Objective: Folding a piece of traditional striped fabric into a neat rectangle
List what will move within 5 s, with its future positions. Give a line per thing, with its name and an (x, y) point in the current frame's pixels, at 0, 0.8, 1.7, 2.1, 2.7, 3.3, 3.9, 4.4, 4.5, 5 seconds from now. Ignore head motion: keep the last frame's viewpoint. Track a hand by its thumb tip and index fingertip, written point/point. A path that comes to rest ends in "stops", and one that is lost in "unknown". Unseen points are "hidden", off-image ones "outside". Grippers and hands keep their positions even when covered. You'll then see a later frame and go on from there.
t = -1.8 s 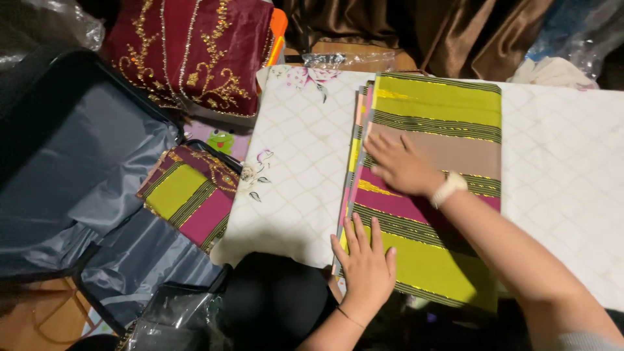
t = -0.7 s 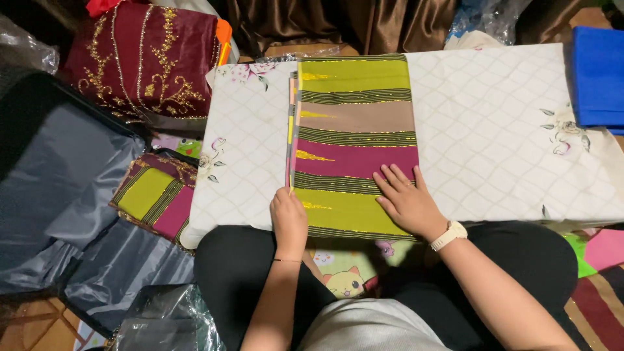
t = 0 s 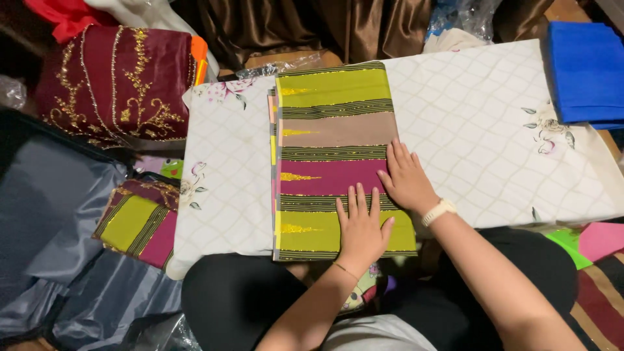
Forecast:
green, magenta and tan striped fabric: (338, 161) (341, 166) (338, 167) (336, 166) (340, 168) (335, 164) (333, 168) (334, 165) (333, 164) (327, 170)
left hand: (395, 219)/(377, 190) (392, 221)/(374, 189) (391, 221)/(371, 192) (367, 213)/(351, 190) (316, 198)/(300, 179) (281, 205)/(275, 211) (295, 228)/(296, 206) (268, 207)/(285, 186) (265, 204)/(287, 184) (351, 223)/(344, 194)
right hand: (380, 172)/(388, 146) (364, 98)/(381, 78) (306, 126)/(306, 104) (279, 131)/(276, 105) (285, 161)/(275, 139) (331, 246)/(313, 223) (359, 249)/(343, 224) (410, 197)/(381, 177) (412, 194)/(380, 177) (400, 204)/(370, 190)

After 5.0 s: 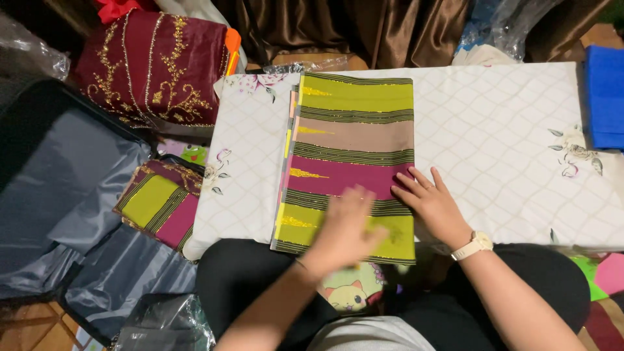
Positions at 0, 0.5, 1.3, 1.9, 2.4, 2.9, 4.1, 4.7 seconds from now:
green, magenta and tan striped fabric: (349, 164) (341, 159) (398, 141) (380, 154) (379, 153) (378, 158) (330, 145) (327, 148)
left hand: (369, 217)/(365, 188) (379, 238)/(393, 195) (347, 196)/(353, 196) (293, 195)/(279, 180) (338, 185)/(328, 164) (400, 124)/(384, 108) (283, 160)/(285, 162) (292, 154)/(281, 159)
right hand: (417, 205)/(390, 188) (404, 147)/(416, 133) (456, 166)/(452, 168) (476, 192)/(458, 188) (463, 188)/(460, 186) (470, 187)/(471, 182) (299, 194)/(285, 168) (322, 205)/(297, 182)

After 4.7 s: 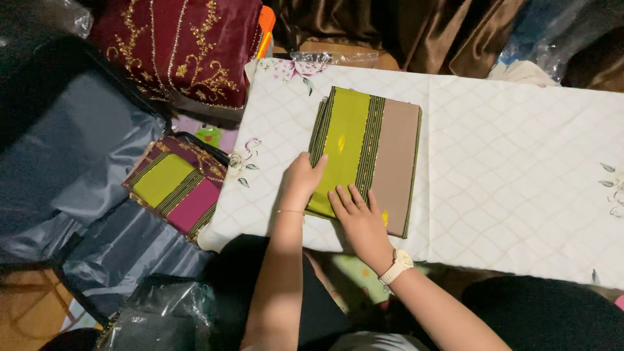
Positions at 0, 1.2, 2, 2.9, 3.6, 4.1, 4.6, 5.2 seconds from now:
green, magenta and tan striped fabric: (365, 159) (362, 160) (362, 165) (363, 162) (367, 162) (419, 163) (407, 190) (400, 187)
left hand: (326, 159)/(310, 162) (351, 171)/(343, 152) (353, 170)/(344, 151) (353, 171)/(339, 150) (368, 166)/(351, 148) (325, 135)/(350, 137) (357, 172)/(326, 161) (342, 174)/(331, 176)
right hand: (350, 219)/(330, 191) (365, 188)/(358, 166) (337, 134)/(326, 117) (391, 144)/(400, 124) (402, 150)/(408, 139) (394, 206)/(371, 189) (383, 238)/(364, 227) (461, 203)/(474, 193)

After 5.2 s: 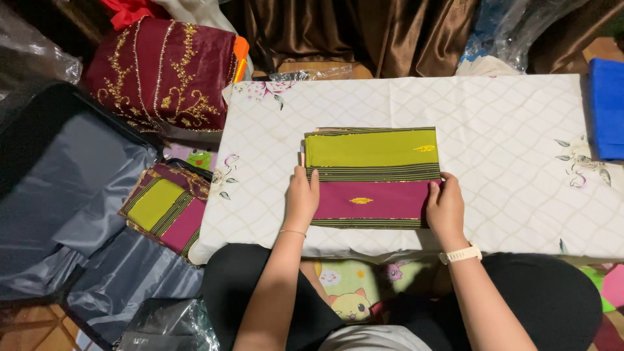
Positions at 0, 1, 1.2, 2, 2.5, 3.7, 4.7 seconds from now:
green, magenta and tan striped fabric: (371, 177) (368, 175) (372, 175) (398, 168) (398, 164) (403, 165) (405, 166)
left hand: (315, 172)/(307, 176) (325, 168)/(307, 164) (329, 166)/(306, 156) (385, 163)/(370, 131) (414, 167)/(400, 133) (419, 219)/(407, 171) (407, 220)/(422, 185)
right hand: (430, 184)/(442, 174) (360, 147)/(362, 131) (363, 139)/(362, 125) (402, 156)/(391, 147) (409, 179)/(397, 172) (406, 174)/(419, 167) (438, 168)/(441, 170)

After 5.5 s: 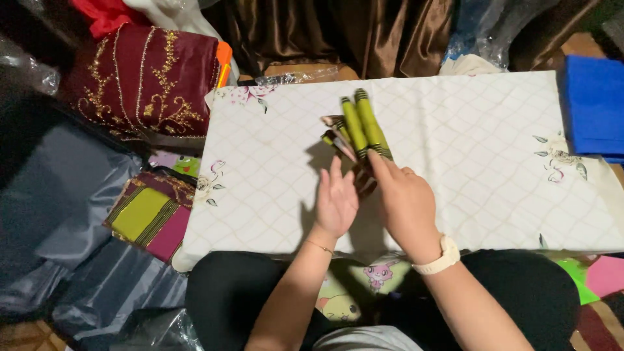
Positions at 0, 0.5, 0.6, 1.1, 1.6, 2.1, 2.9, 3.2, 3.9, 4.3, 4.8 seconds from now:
green, magenta and tan striped fabric: (361, 138) (343, 179) (342, 179) (344, 181) (342, 177) stops
left hand: (329, 167)/(342, 147) (285, 173)/(292, 174) (291, 173)/(285, 180) (304, 187)/(293, 191) (307, 196)/(301, 203) (308, 198)/(300, 208) (312, 201)/(303, 208) (316, 202)/(320, 173) (339, 207)/(351, 187) (339, 205)/(349, 188) (348, 206)/(349, 187)
right hand: (382, 184)/(377, 150) (360, 208)/(343, 193) (357, 212)/(340, 196) (324, 216)/(315, 206) (328, 215)/(325, 212) (321, 218)/(316, 218) (349, 215)/(339, 207) (347, 213)/(338, 205) (349, 214)/(345, 215) (354, 212)/(346, 212) (364, 212)/(353, 200)

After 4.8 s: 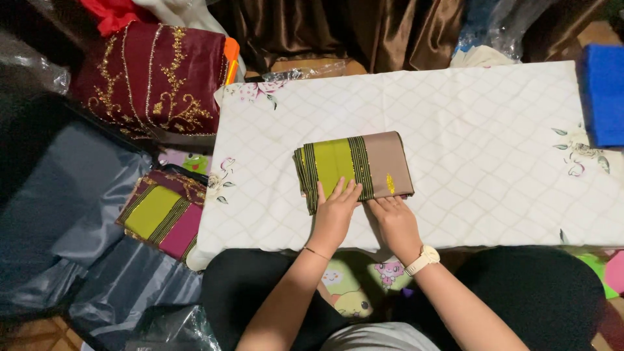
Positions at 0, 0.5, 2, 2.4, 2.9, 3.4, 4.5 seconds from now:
left hand: (360, 204)/(362, 185) (355, 199)/(363, 188) (352, 201)/(354, 197) (353, 161)/(349, 142) (353, 163)/(351, 146) (352, 164)/(349, 145) (348, 162)/(336, 143)
right hand: (376, 209)/(366, 198) (385, 208)/(376, 200) (357, 181)/(361, 156) (358, 178)/(361, 154) (357, 167)/(357, 145) unknown

